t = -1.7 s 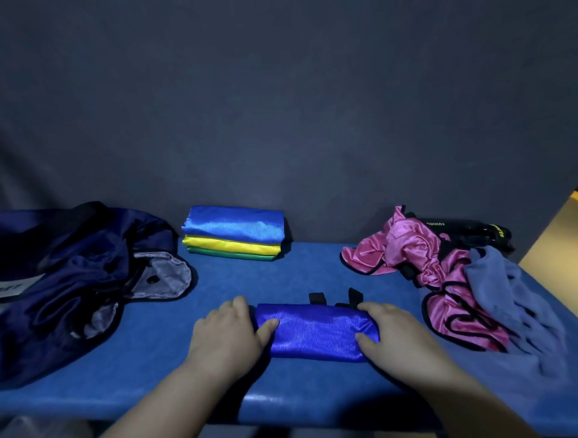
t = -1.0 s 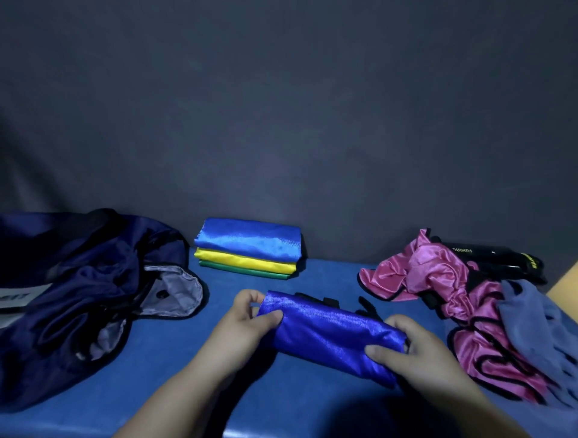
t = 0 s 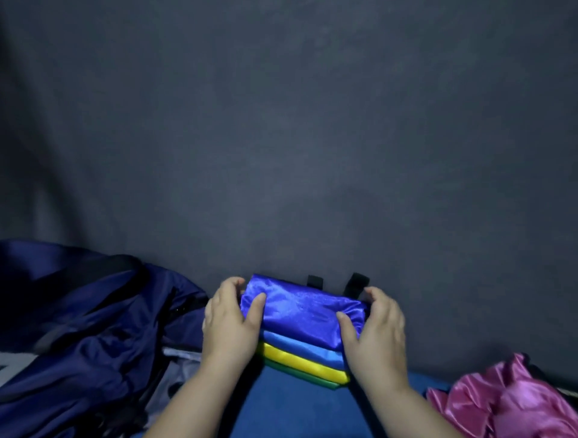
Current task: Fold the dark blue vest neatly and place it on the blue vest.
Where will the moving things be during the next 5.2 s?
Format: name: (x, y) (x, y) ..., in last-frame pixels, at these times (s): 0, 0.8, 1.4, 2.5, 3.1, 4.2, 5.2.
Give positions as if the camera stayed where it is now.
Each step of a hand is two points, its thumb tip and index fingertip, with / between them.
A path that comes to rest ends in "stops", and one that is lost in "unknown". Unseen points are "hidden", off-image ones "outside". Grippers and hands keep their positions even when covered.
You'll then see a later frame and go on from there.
dark blue satin vest: (303, 311) (294, 312) (293, 311) (286, 308) (286, 303) (296, 308) (303, 312)
left hand: (259, 295)/(244, 284) (280, 312)/(272, 288) (277, 311)/(271, 287) (276, 304)/(265, 282) (269, 296)/(257, 284) (273, 305)/(261, 282) outside
right hand: (342, 317)/(364, 292) (323, 315)/(340, 294) (320, 311)/(338, 295) (285, 315)/(306, 289) (302, 331)/(313, 305) (310, 329)/(324, 301) outside

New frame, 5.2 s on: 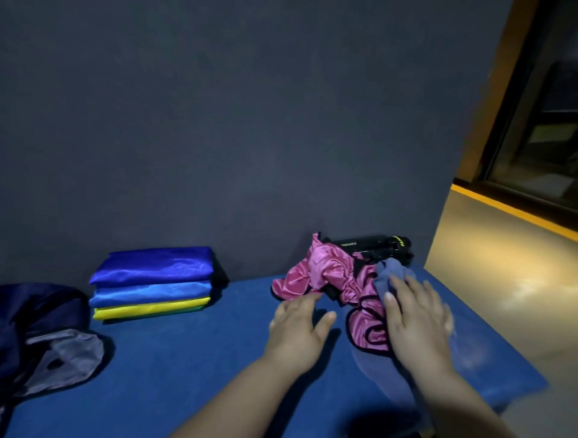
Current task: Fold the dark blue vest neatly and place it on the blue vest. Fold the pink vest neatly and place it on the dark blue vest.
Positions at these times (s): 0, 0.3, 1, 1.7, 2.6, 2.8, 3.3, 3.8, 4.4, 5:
pink satin vest with black trim: (339, 278) (339, 278) (356, 316) (261, 346) (236, 360) (238, 345) (243, 341) (261, 346) (241, 356) (214, 370)
grey-blue cloth: (396, 275) (396, 275) (402, 283) (394, 324) stops
left hand: (331, 310)/(319, 291) (368, 280)/(338, 255) (359, 281)/(351, 290) (227, 313)/(215, 334) (138, 358)/(131, 342) (110, 340)/(109, 339) (91, 336)/(77, 341) (148, 401)/(119, 345) (127, 352)/(116, 329) (183, 338)/(194, 354)
right hand: (391, 292)/(392, 275) (403, 291)/(412, 269) (395, 290)/(406, 284) (294, 354)/(286, 308) (273, 294)/(270, 314) (310, 270)/(307, 296) (327, 263)/(333, 290) (350, 268)/(356, 293) (308, 284)/(307, 293) (220, 387)/(208, 367)

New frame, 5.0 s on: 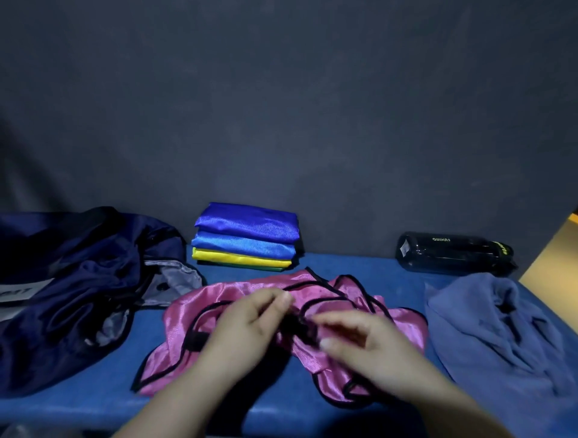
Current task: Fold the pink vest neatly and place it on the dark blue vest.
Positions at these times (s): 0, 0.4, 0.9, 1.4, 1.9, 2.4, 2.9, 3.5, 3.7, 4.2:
pink satin vest with black trim: (294, 330) (297, 325) (318, 333) (314, 330) (301, 322) (285, 318) (307, 333) (299, 311) (298, 310) (308, 331)
left hand: (295, 290)/(294, 308) (311, 342)/(308, 319) (317, 319)/(319, 288) (303, 309)/(291, 302) (204, 243)/(211, 248) (167, 242)/(173, 240) (278, 293)/(270, 276) (346, 319)/(341, 345) (359, 339)/(348, 344) (310, 288)/(309, 278)
right hand: (318, 345)/(308, 324) (353, 319)/(362, 324) (357, 309)/(354, 292) (340, 342)/(349, 333) (348, 339)/(352, 321) (365, 327)/(377, 326) (388, 286)/(401, 297) (383, 281)/(355, 290) (373, 287)/(350, 294) (386, 284)/(383, 285)

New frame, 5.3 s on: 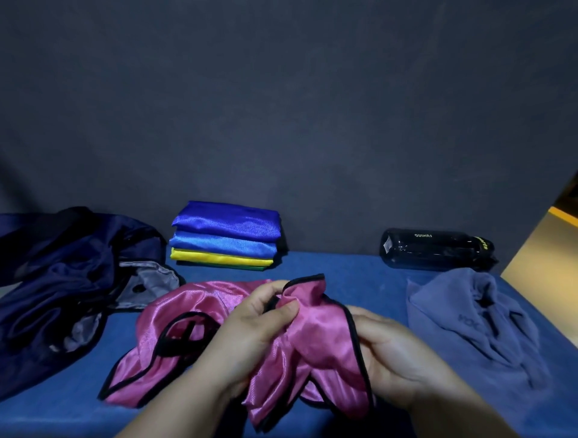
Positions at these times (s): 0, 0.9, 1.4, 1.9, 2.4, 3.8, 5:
pink satin vest with black trim: (284, 339) (256, 319) (255, 323) (277, 343) (278, 342) (350, 246) hidden
left hand: (300, 307)/(307, 288) (328, 333)/(317, 340) (326, 357)/(313, 337) (298, 310)/(291, 285) (291, 299)/(277, 282) unknown
right hand: (324, 325)/(303, 318) (316, 374)/(314, 318) (316, 364)/(321, 317) (323, 345)/(343, 367) (345, 322)/(335, 300) unknown

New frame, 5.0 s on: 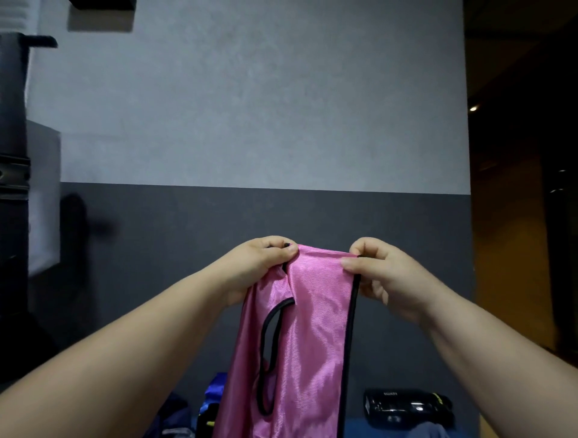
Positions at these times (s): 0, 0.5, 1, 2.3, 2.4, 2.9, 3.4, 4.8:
pink satin vest with black trim: (298, 348) (293, 350) (280, 361) (322, 353) (321, 356) (320, 364) (320, 369) (308, 343)
left hand: (298, 252)/(303, 258) (293, 249)/(298, 260) (287, 258)/(291, 270) (206, 226)/(203, 209) (212, 227)/(203, 212) (198, 276)/(193, 271) (205, 260)/(213, 260) (288, 267)/(308, 257)
right hand: (335, 266)/(355, 262) (335, 268)/(348, 260) (337, 280)/(344, 274) (416, 184)/(419, 190) (414, 185)/(416, 193) (405, 241)/(405, 232) (389, 241)/(398, 241) (302, 253)/(306, 250)

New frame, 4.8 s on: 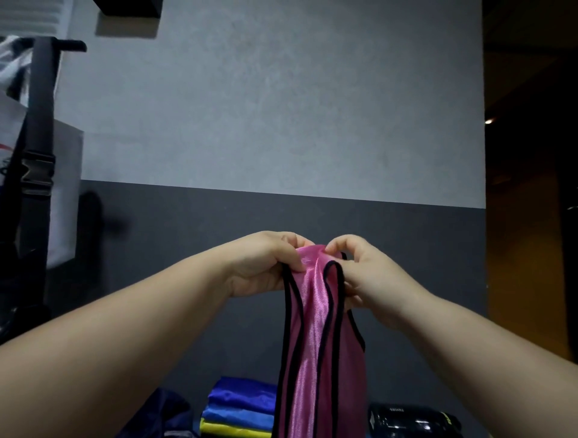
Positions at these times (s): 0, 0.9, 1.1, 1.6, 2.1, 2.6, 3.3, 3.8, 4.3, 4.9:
pink satin vest with black trim: (321, 352) (345, 355) (345, 354) (325, 356) (310, 356) (328, 362) (329, 377) (344, 376) (354, 388) (355, 383)
left hand: (303, 274)/(324, 265) (300, 263)/(313, 265) (330, 263)/(331, 266) (313, 257)/(309, 253) (305, 251)/(297, 247) (298, 241)/(293, 234) (301, 260)/(293, 241) (323, 279)/(329, 281) (336, 288)/(342, 298) (347, 301)/(348, 296)
right hand: (317, 260)/(321, 257) (321, 238)/(348, 256) (318, 240)/(347, 254) (330, 282)/(326, 258) (324, 275)/(340, 275) (329, 262)/(336, 247) (312, 258)/(323, 279) (325, 259)/(316, 266) (329, 257)/(333, 287) (324, 233)/(353, 262)

